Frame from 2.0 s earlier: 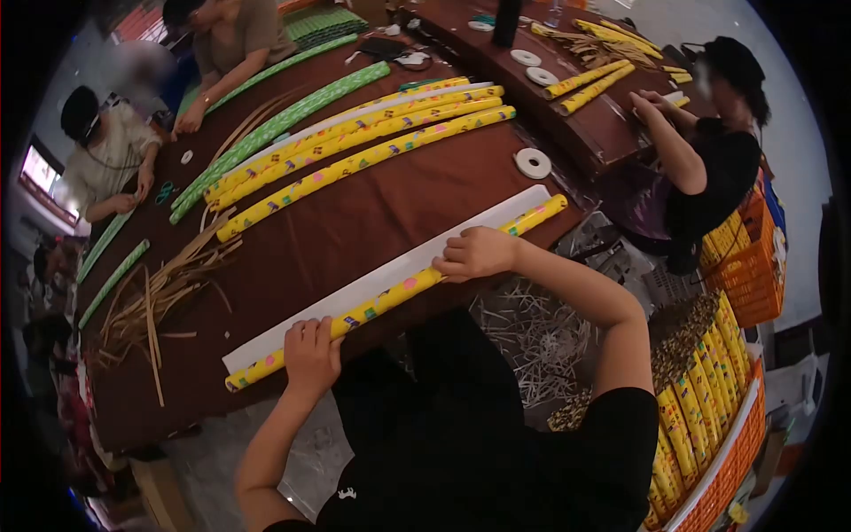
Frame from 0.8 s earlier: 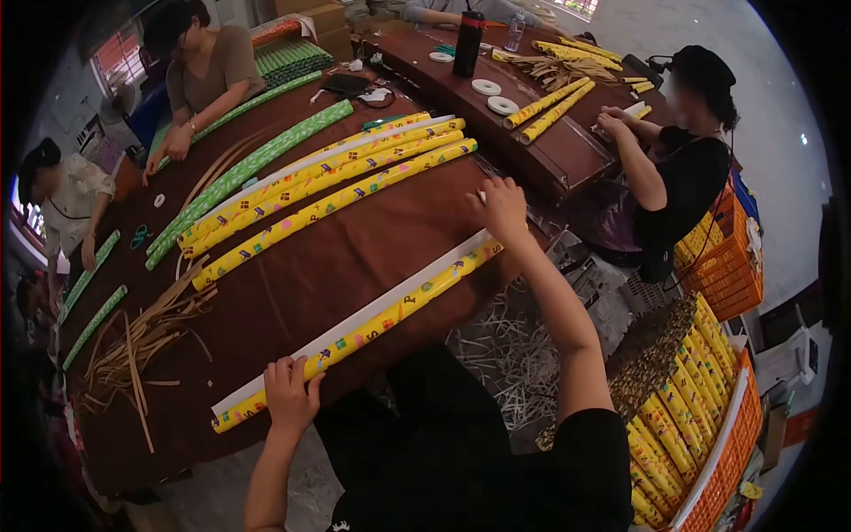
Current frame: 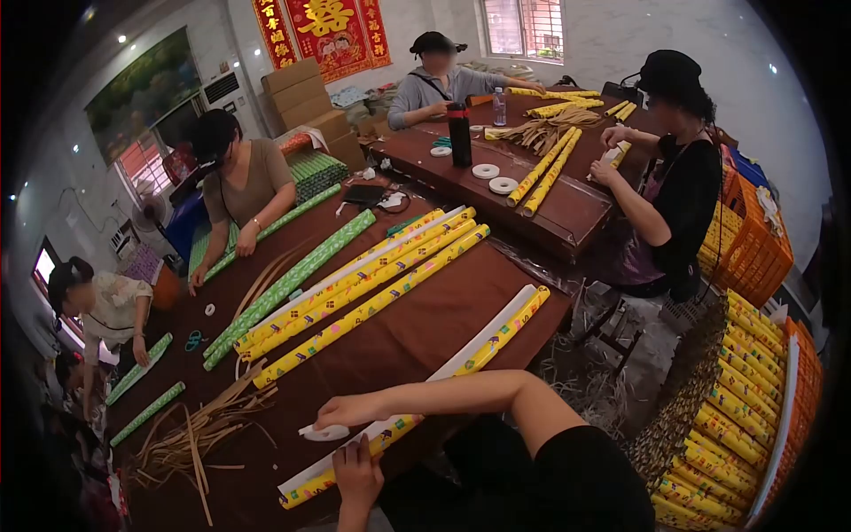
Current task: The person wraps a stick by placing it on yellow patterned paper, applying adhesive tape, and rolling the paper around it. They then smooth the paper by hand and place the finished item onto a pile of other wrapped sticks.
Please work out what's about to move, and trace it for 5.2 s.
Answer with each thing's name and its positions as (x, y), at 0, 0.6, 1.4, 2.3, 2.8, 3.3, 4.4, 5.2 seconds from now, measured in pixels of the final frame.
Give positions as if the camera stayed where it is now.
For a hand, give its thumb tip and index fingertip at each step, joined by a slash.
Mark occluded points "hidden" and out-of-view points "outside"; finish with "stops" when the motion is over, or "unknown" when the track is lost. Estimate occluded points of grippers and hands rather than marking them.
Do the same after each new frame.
yellow patterned paper roll: (423, 410) (387, 437) (367, 451) (378, 444) (377, 448) (378, 449) (386, 438) (394, 435)
white tape roll: (327, 431) (294, 465) (286, 484) (301, 460) (306, 462) hidden hidden (409, 380)
left hand: (378, 458)/(365, 437) (375, 453)/(358, 444) (296, 492)/(289, 491) (283, 490)/(268, 487) (282, 488)/(263, 486) (280, 487)/(259, 486) (314, 476)/(308, 471) (323, 478)/(312, 469)
right hand: (314, 427)/(317, 434) (289, 448)/(294, 464) (314, 490)/(307, 486) (313, 474)/(309, 472) (314, 469)/(317, 467) (313, 468)/(321, 463) (320, 471)/(327, 459) (420, 378)/(425, 359)

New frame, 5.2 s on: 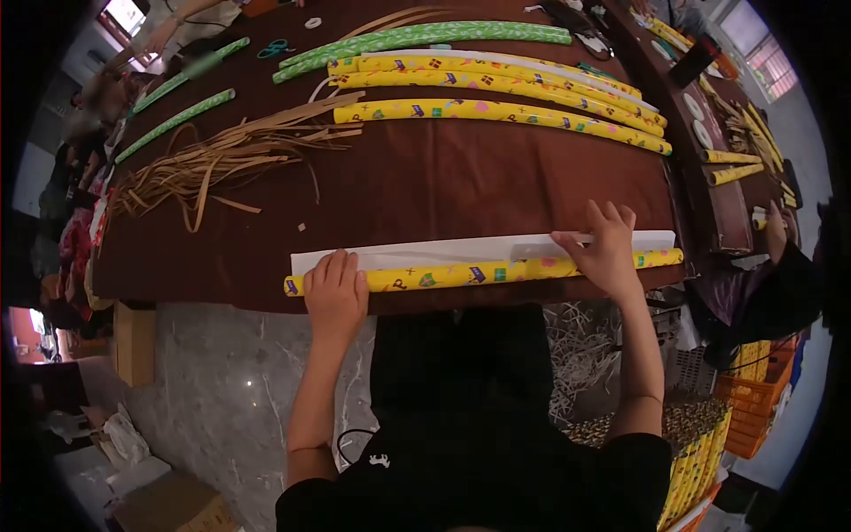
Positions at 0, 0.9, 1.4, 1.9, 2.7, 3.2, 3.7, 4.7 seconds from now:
yellow patterned paper roll: (479, 271) (496, 270) (484, 270) (499, 268) (534, 261) (534, 258) (507, 266) (528, 266)
white tape roll: (577, 239) (552, 241) (550, 241) (568, 240) (672, 238) hidden hidden (681, 245)
left hand: (360, 274)/(352, 256) (358, 273)/(353, 253) (509, 274)/(491, 254) (548, 270)/(540, 246) (548, 267)/(540, 242) (544, 268)/(537, 240) (499, 270)/(492, 241) (610, 266)/(606, 241)
right hand: (561, 235)/(583, 222) (544, 236)/(564, 214) (543, 235)/(561, 211) (558, 237)/(579, 217) (651, 242)/(671, 233) (646, 233)/(667, 218) (622, 237)/(649, 220) (659, 242)/(679, 231)

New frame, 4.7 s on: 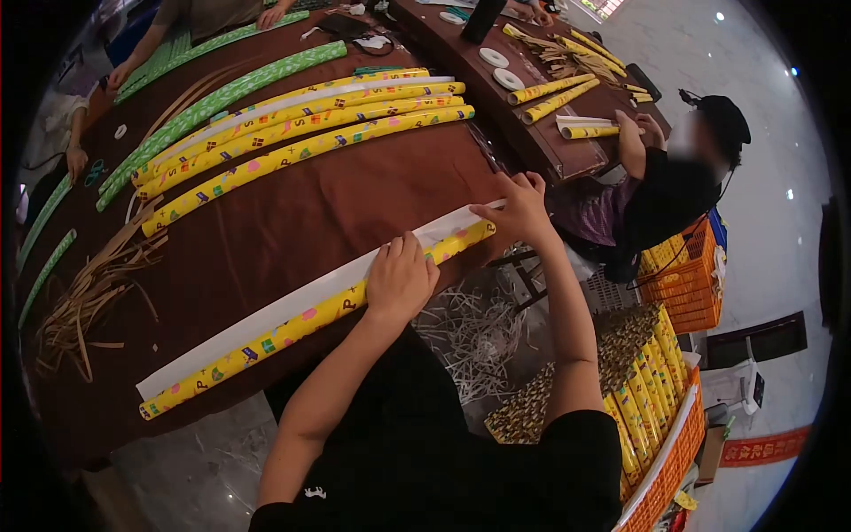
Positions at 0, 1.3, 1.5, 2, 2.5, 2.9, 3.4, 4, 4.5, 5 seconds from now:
yellow patterned paper roll: (343, 301) (338, 296) (336, 296) (339, 293) (338, 291) (341, 291) (343, 285) (347, 282) (342, 283) (339, 285)
white tape roll: (503, 202) hidden hidden (511, 204) (511, 204) (503, 192) (503, 192) (503, 192) (500, 190) (506, 175)
left hand: (427, 261)/(414, 239) (450, 218)/(440, 215) (469, 219)/(460, 208) (474, 220)/(475, 212) (478, 215)/(480, 207) (475, 206)/(474, 201) stops
right hand: (474, 211)/(494, 189) (474, 207)/(495, 184) (478, 207)/(499, 189) (503, 212)/(510, 201) (502, 210)/(511, 198) (491, 206)/(499, 193) (482, 212)/(485, 207) (493, 216)/(490, 202) (493, 210)/(483, 197) (499, 184)/(505, 162)

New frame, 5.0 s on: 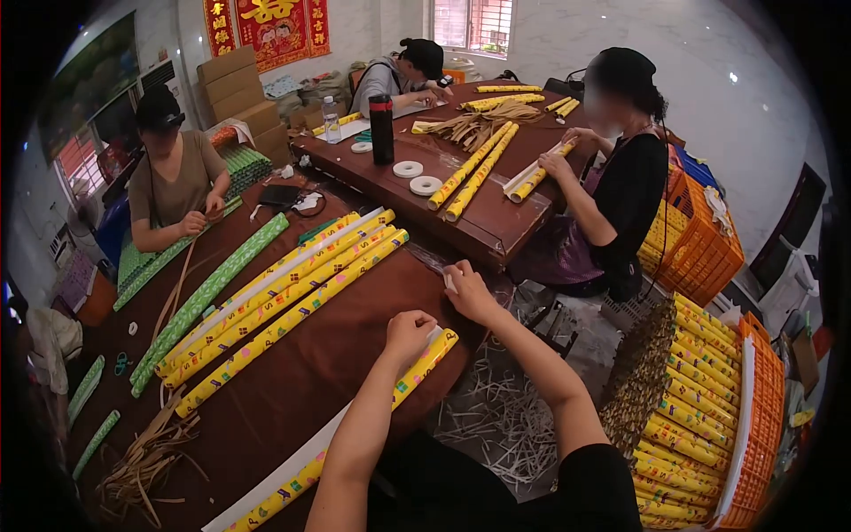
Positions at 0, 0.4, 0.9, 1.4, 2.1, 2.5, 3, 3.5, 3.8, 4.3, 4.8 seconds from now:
yellow patterned paper roll: (343, 428) (338, 428) (330, 443) (346, 434) (341, 437) stops
left hand: (433, 323)/(432, 322) (433, 323)/(432, 323) (414, 302)/(406, 294) (555, 434)/(551, 431) (539, 503)/(558, 486) (548, 495)/(555, 476) stops
right hand: (447, 291)/(442, 270) (427, 290)/(434, 255) (404, 366)/(413, 356) (402, 405)/(396, 381) stops

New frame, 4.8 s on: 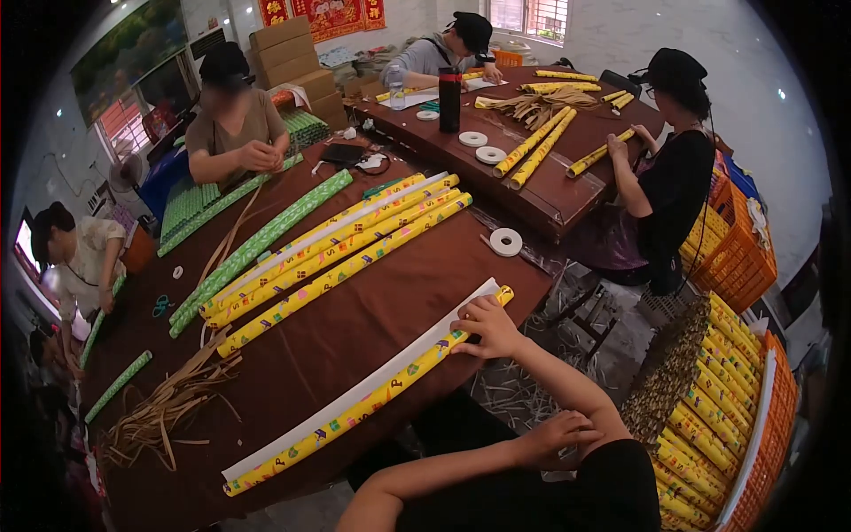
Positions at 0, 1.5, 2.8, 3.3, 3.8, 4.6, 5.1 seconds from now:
yellow patterned paper roll: (388, 386) (318, 434) (331, 431) (335, 427) (337, 425) (361, 406) (361, 406)
white tape backing strip: hidden hidden hidden hidden (233, 472) (249, 403) (404, 319)
left hand: (576, 461)/(594, 438) (294, 450)/(283, 450) (238, 475)/(225, 473) (235, 474)/(225, 471) (235, 475)/(222, 472) (328, 450)/(308, 435) unknown
right hand: (455, 353)/(455, 328) (251, 447)/(250, 440) (238, 472)/(234, 467) (235, 472)/(231, 468) (238, 471)/(236, 464) (208, 376)/(210, 381) unknown

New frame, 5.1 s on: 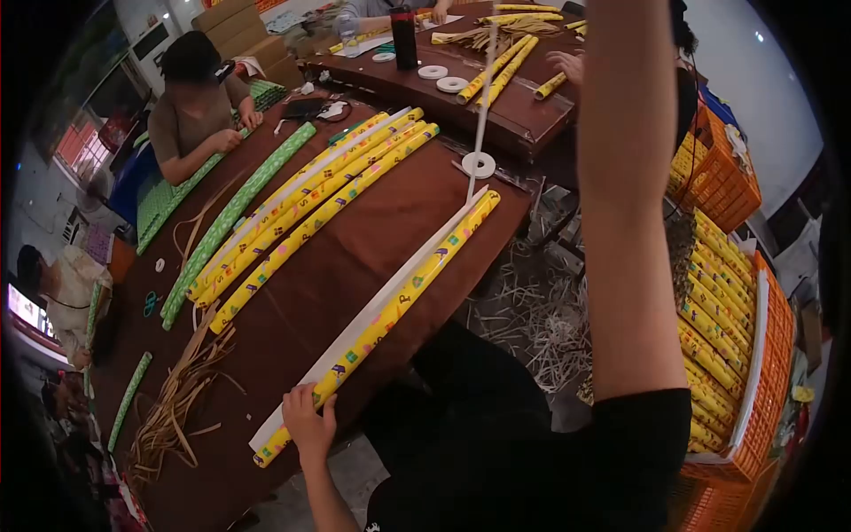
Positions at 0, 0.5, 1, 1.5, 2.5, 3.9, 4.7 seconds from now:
yellow patterned paper roll: (356, 349) (356, 349) (356, 349) (333, 373) (333, 374) (330, 375) (339, 375)
white tape backing strip: (384, 248) (559, 112) (546, 263) hidden hidden hidden hidden
brown paper strip: hidden hidden hidden hidden (121, 281) (348, 407) (331, 405)

